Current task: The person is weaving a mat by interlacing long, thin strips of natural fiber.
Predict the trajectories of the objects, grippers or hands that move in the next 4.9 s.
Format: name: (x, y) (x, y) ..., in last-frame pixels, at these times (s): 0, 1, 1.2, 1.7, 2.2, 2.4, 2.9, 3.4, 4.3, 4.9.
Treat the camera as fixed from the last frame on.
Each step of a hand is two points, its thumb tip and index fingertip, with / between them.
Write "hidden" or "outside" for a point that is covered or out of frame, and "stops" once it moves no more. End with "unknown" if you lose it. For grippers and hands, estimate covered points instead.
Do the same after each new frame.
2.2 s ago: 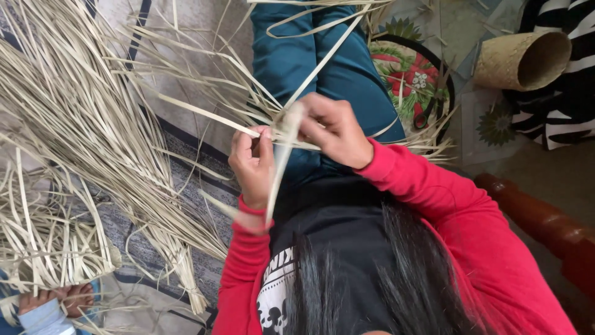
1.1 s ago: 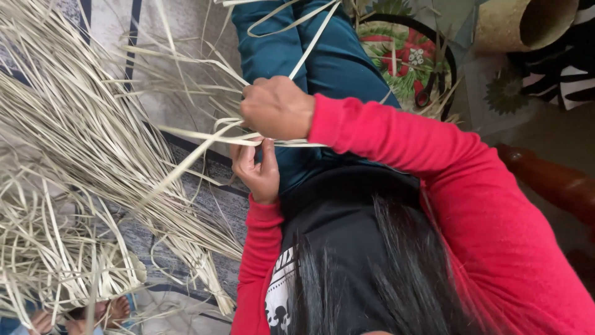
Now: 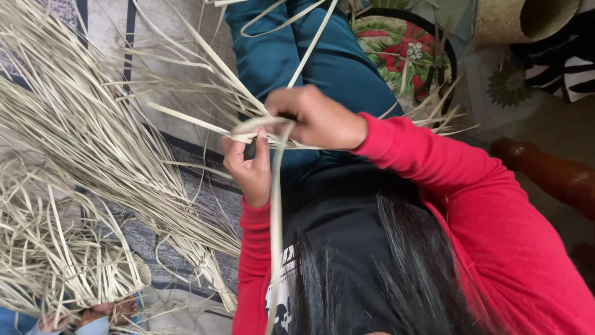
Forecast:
partly woven bunch of fiber strips: (268, 133) (264, 134) (269, 132) (266, 133) (265, 133) (263, 132) (266, 128) (267, 127) (269, 129) (284, 124)
left hand: (264, 131)/(258, 128) (258, 137)/(234, 133) (271, 130)/(266, 131) (272, 130)/(265, 123) (272, 129)/(258, 133) (266, 129)/(257, 128) (261, 122)/(255, 127) (263, 123)/(258, 123) (264, 129)/(261, 121) (277, 121)/(275, 126)
right hand: (270, 132)/(278, 126) (255, 143)/(265, 150) (260, 115)/(259, 110) (266, 125)/(266, 124) (253, 122)/(261, 118) (275, 134)/(284, 129) (277, 127)/(278, 124) (274, 124)/(294, 125) (285, 110)/(280, 112) outside

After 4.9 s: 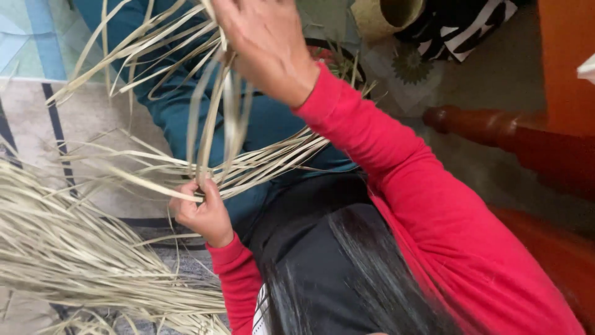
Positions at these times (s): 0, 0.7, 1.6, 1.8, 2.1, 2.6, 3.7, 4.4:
partly woven bunch of fiber strips: (212, 177) (183, 200) (169, 205) (166, 204) (170, 203) (173, 204) (180, 203) (190, 194)
left hand: (204, 177)/(203, 182) (162, 186)/(164, 190) (192, 206)/(188, 207) (189, 210)/(191, 208) (187, 211)/(190, 204) (189, 206)/(189, 206) (203, 204)/(203, 206) (199, 204)/(202, 206)
right hand: (232, 43)/outside (228, 174)/(214, 166) (174, 211)/(178, 210) (171, 216)/(179, 209) (188, 230)/(196, 225) (202, 200)/(200, 201) (193, 214)/(203, 210) (238, 192)/(171, 164)

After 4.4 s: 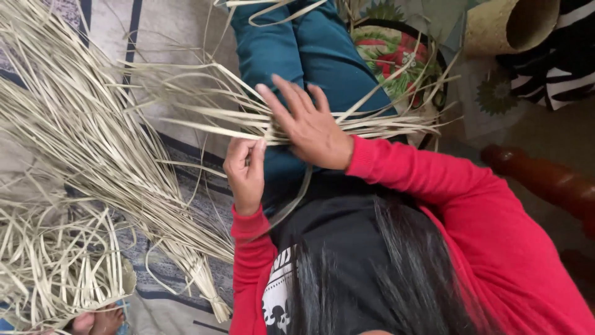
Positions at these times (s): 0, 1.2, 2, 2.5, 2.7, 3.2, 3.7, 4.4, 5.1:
partly woven bunch of fiber strips: (271, 127) (267, 136) (260, 132) (273, 116) (269, 114) (309, 129) stops
single pale fiber strip: hidden hidden hidden hidden hidden hidden outside (333, 42) (357, 66)
left hand: (265, 141)/(267, 145) (269, 145)/(259, 136) (241, 131)/(244, 120) (251, 65)/(204, 34) (249, 72)/(193, 29) (180, 106)/(172, 90) (309, 38)/(328, 18) (333, 65)/(329, 58) (272, 150)/(268, 142)
right hand: (299, 148)/(262, 89) (288, 137)/(262, 103) (376, 157)/(360, 81) (410, 153)/(416, 149) (438, 146)/(440, 142) (570, 72)/outside (338, 42)/(350, 24) (347, 59)/(354, 69) (299, 124)/(301, 121)

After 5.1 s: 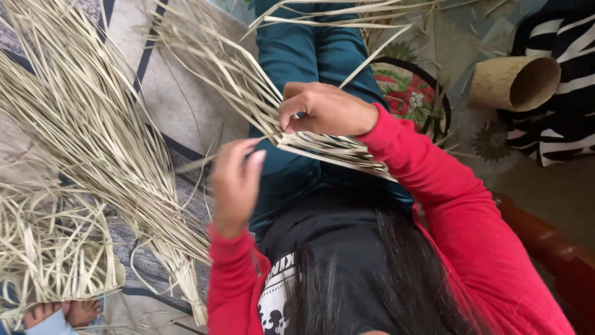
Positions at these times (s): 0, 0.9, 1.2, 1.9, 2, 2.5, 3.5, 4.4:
partly woven bunch of fiber strips: (284, 136) (286, 133) (289, 132) (289, 127) (290, 125) (292, 121) (297, 121) (300, 120)
single pale fiber strip: (342, 86) (334, 80) (336, 79) (331, 78) (327, 77) (340, 69) (324, 82) (325, 76)
left hand: (257, 150)/(254, 143) (285, 133)/(274, 132) (288, 130)/(280, 135) (292, 129)/(286, 133) (290, 132)/(285, 131) (286, 129)/(280, 127) (287, 123)/(288, 128) (297, 122)/(293, 128)
right hand: (285, 130)/(288, 127) (289, 131)/(287, 125) (293, 128)/(289, 125) (284, 124)/(287, 124) (289, 127)/(290, 124) (296, 127)/(293, 122) (299, 125)/(312, 130) (300, 120)/(297, 116)

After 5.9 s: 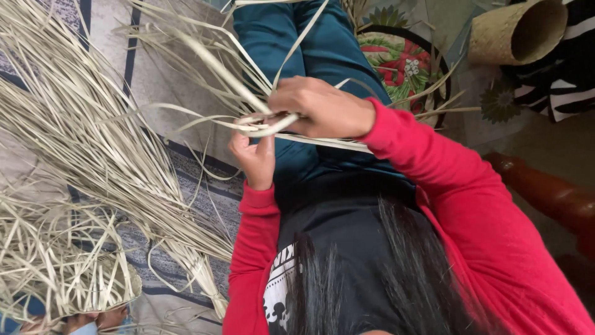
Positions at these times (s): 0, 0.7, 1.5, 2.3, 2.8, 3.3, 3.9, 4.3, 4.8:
partly woven bunch of fiber strips: (271, 121) (276, 117) (278, 120) (281, 121) (287, 120) (293, 120) (295, 132) (290, 140) (288, 143)
single pale fiber strip: (282, 70) (285, 68) (308, 51) (274, 67) (291, 68) (304, 69) (293, 73) (311, 65) hidden
left hand: (270, 121)/(268, 117) (272, 111)/(270, 115) (282, 120)/(278, 119) (265, 116)/(267, 111) (282, 110)/(273, 106) (287, 111)/(282, 118) (295, 126)/(285, 123) (295, 122)/(299, 115) (143, 115)/(130, 120)
right hand: (276, 122)/(281, 121) (283, 112)/(301, 115) (270, 104)/(266, 95) (288, 128)/(298, 121) (289, 146)/(290, 140) (403, 39)/(439, 7) (298, 124)/(297, 122) (289, 134)/(292, 132) (292, 127)/(291, 133)

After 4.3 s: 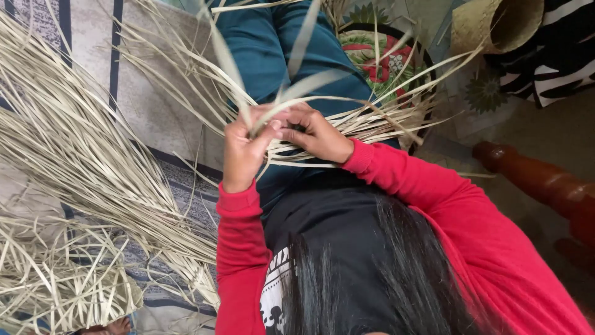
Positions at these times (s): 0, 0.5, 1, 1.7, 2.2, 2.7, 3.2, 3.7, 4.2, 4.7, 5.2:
partly woven bunch of fiber strips: (276, 141) (274, 145) (272, 147) (271, 144) (264, 143) (264, 142) (265, 129) (265, 122) (262, 122) (267, 124) (273, 121)
left hand: (280, 124)/(283, 116) (123, 122)/(110, 129) (264, 131)/(271, 125) (112, 84)/(108, 75) (271, 164)/(254, 159) (261, 150)/(257, 156) (254, 142)/(253, 137) (258, 140)/(257, 135) (261, 138)/(262, 142) (263, 134)/(259, 135) (263, 132)/(265, 135)
right hand: (274, 135)/(278, 133) (277, 129)/(277, 135) (278, 137)/(276, 139) (269, 139)/(271, 135) (268, 132)/(262, 126) (263, 136)/(263, 131) (268, 118)/(266, 115) (266, 148)/(275, 147) (252, 128)/(255, 123) (268, 145)/(277, 145) (276, 131)/(286, 132)

